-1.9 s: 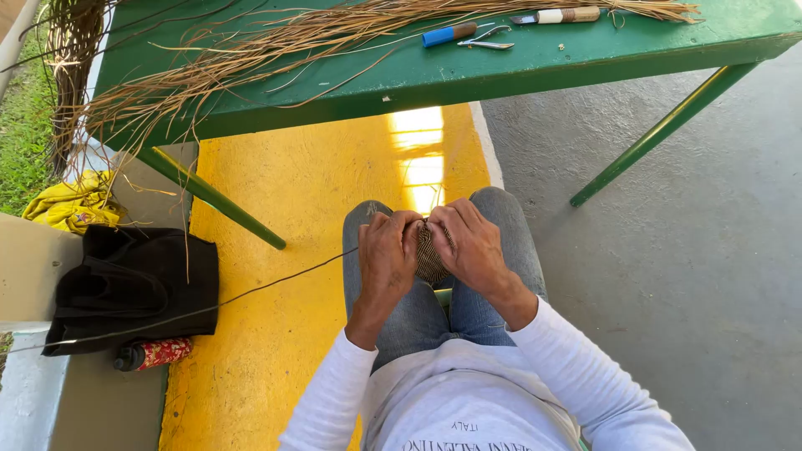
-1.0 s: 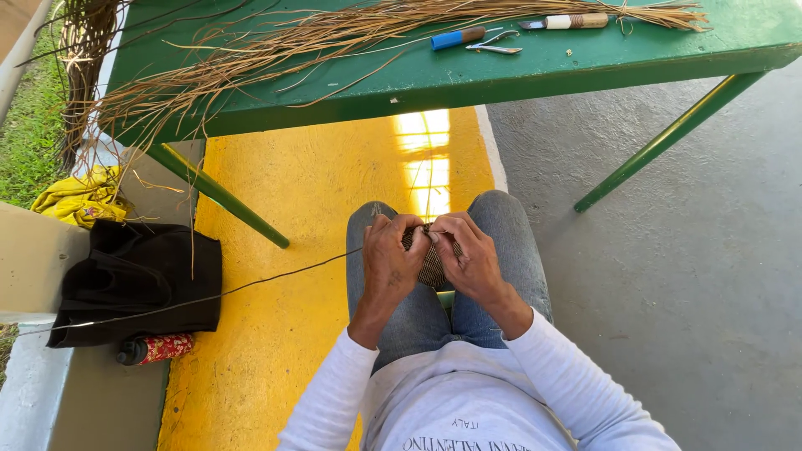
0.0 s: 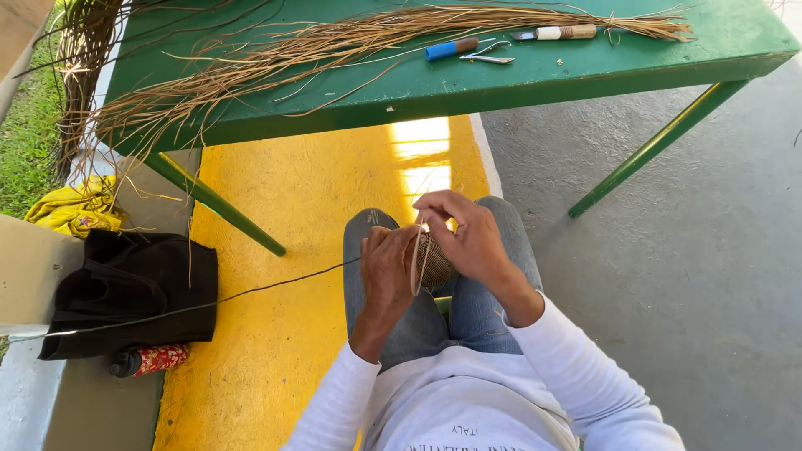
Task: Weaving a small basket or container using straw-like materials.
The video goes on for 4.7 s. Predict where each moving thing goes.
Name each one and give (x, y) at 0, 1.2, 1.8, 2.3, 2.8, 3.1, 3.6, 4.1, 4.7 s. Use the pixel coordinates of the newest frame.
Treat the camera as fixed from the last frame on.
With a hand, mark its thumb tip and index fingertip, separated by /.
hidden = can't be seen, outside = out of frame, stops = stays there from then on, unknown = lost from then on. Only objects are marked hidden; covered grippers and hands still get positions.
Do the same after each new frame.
light straw weaving strand: (417, 251) (468, 237) (448, 233) (446, 214) (422, 203) (427, 206) (432, 201) (422, 192) (440, 208)
left hand: (418, 243)/(418, 228) (426, 249)/(425, 240) (424, 247)/(422, 236) (418, 239)/(420, 231) (413, 239)/(434, 222) (409, 235)/(427, 215) (409, 237)/(425, 215) stops
right hand: (429, 214)/(426, 192) (446, 219)/(445, 211) (443, 222)/(443, 200) (437, 223)/(439, 220) (425, 203)/(425, 199) (430, 235)/(431, 227) (422, 243)/(422, 230) (418, 240)/(420, 214) (451, 197)/(452, 192)

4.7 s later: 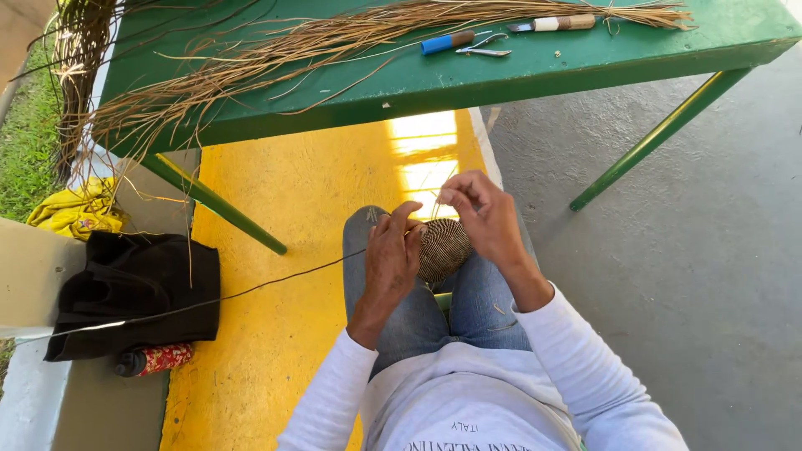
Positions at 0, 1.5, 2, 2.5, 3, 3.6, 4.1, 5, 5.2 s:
light straw weaving strand: (437, 203) (441, 194) (438, 190) (417, 257) (435, 237) (473, 227) (475, 228) (441, 205) (437, 215)
left hand: (423, 227)/(418, 208) (428, 224)/(426, 219) (428, 220)/(426, 218) (420, 214)/(418, 214) (430, 233)/(426, 224) (432, 241)/(430, 232) (432, 242)/(431, 231) (427, 228)/(425, 223) (427, 229)/(424, 225)
right hand: (448, 192)/(449, 187) (440, 225)/(442, 217) (438, 225)/(440, 214) (421, 347)/(417, 339) (440, 200)/(441, 186) (447, 209)/(448, 200) (446, 218)/(449, 201) (434, 234)/(439, 226) (435, 255)/(436, 249)

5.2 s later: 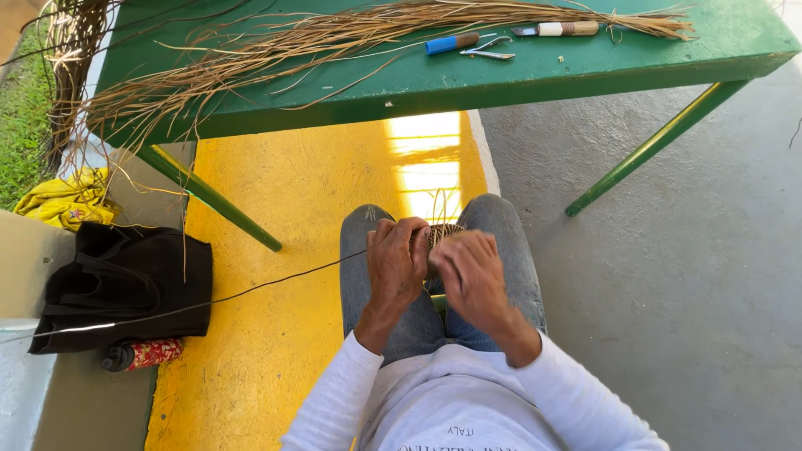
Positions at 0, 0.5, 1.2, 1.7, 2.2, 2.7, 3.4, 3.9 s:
light straw weaving strand: (440, 218) (441, 219) (443, 254) (435, 186) (435, 199) (435, 199) (410, 276) (429, 237)
left hand: (428, 231)/(425, 227) (430, 233)/(426, 227) (429, 231)/(425, 230) (418, 220)/(420, 215) (423, 228)/(422, 221) (425, 228)/(425, 221) (416, 217)/(414, 215) (426, 233)/(428, 220)
right hand: (436, 258)/(438, 253) (435, 260)/(430, 257) (434, 291)/(417, 287) (431, 235)/(433, 219) (435, 234)/(439, 227) (436, 229)/(437, 222) (392, 375)/(394, 369) (443, 203)/(441, 194)

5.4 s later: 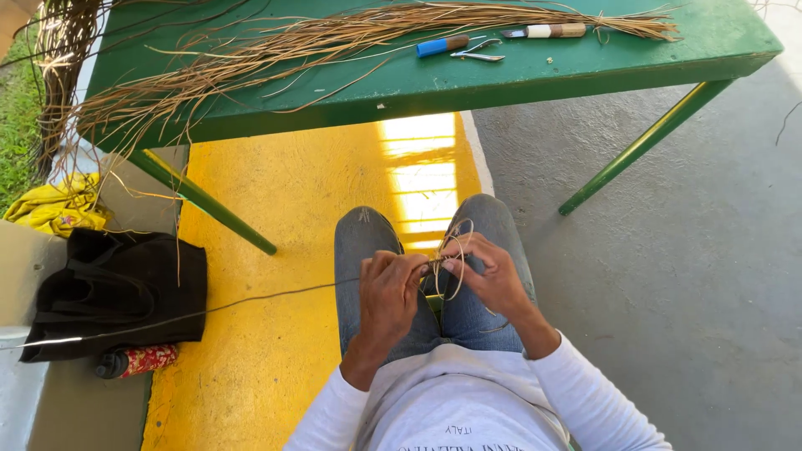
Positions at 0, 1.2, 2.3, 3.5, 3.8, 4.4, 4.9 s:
small woven basket: (436, 271) (434, 264) (443, 254) (444, 250) (442, 256) (441, 252) (450, 252)
light straw weaving strand: (460, 257) (471, 240) (472, 229) (452, 242) (464, 218) (446, 205) (466, 238)
left hand: (427, 270)/(423, 260) (420, 251)/(435, 239) (435, 239)/(440, 233) (435, 236)/(450, 216) (435, 237)/(452, 217) (433, 228)/(437, 212) (447, 238)/(445, 230)
right hand: (447, 268)/(447, 256) (458, 250)/(453, 243) (460, 240)/(463, 230) (453, 265)/(456, 260) (449, 243)/(455, 229) (452, 242)/(456, 223) (459, 225)/(463, 220)

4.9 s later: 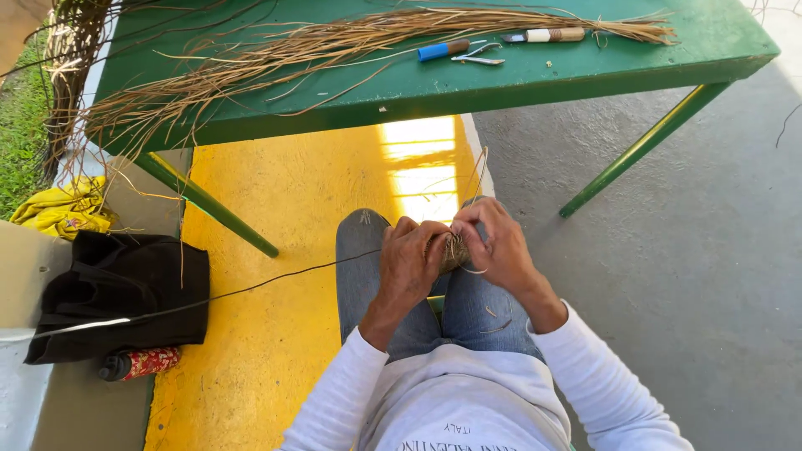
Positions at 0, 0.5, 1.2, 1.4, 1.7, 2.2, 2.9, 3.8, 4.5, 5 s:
light straw weaving strand: (466, 238) (449, 208) (417, 242) (429, 242) (477, 227) (477, 230) (476, 230) (457, 223) (437, 202) (439, 192)
left hand: (447, 237)/(445, 230) (428, 231)/(445, 212) (432, 243)/(441, 216) (430, 238)/(436, 220) (429, 242)/(432, 224) (431, 246)/(435, 228) (434, 248)/(436, 229) (435, 236)/(435, 226) (428, 225)/(442, 209) (427, 225)/(440, 209)
right hand: (459, 225)/(463, 220) (459, 221)/(461, 209) (436, 204)/(428, 196) (444, 204)/(440, 195) (453, 202)/(456, 197) (457, 207)/(457, 203) (458, 208)/(460, 204) (459, 224)/(463, 218) (444, 228)/(447, 218) (445, 235)/(445, 216)

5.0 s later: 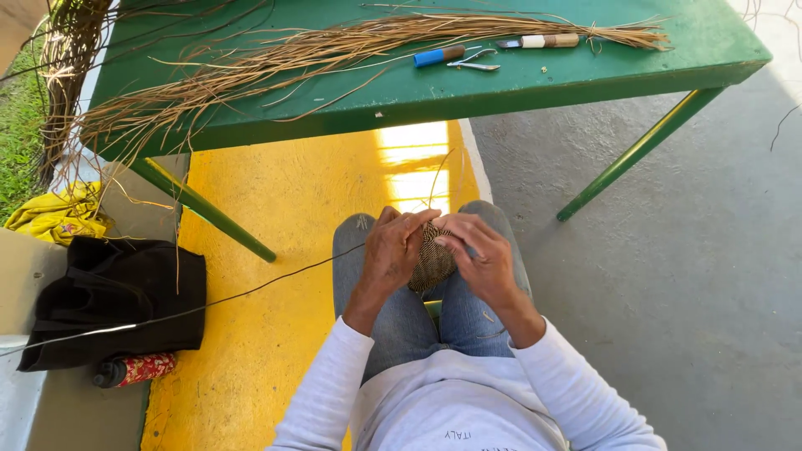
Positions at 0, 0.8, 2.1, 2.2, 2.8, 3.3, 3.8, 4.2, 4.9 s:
small woven basket: (431, 257) (446, 251) (444, 252) (449, 249) (447, 254) (449, 256) (450, 256) stops
light straw weaving strand: (434, 194) (449, 200) (427, 259) (446, 252) (474, 261) (473, 261) (467, 259) (466, 258) (461, 262)
left hand: (423, 227)/(435, 210) (429, 245)/(448, 223) (441, 247)/(438, 232) (439, 247)/(437, 235) (444, 252)/(442, 243) (447, 255)/(444, 246) (449, 258)/(446, 247) (450, 260)/(447, 249) (455, 262)/(448, 254)
right hand: (441, 237)/(440, 218) (452, 171)/(446, 170) (452, 216)/(446, 205) (456, 216)/(452, 210) (453, 233)/(453, 226) (453, 236)/(453, 229) (453, 240)/(450, 231) (452, 243)/(454, 242) (455, 252)/(456, 255)

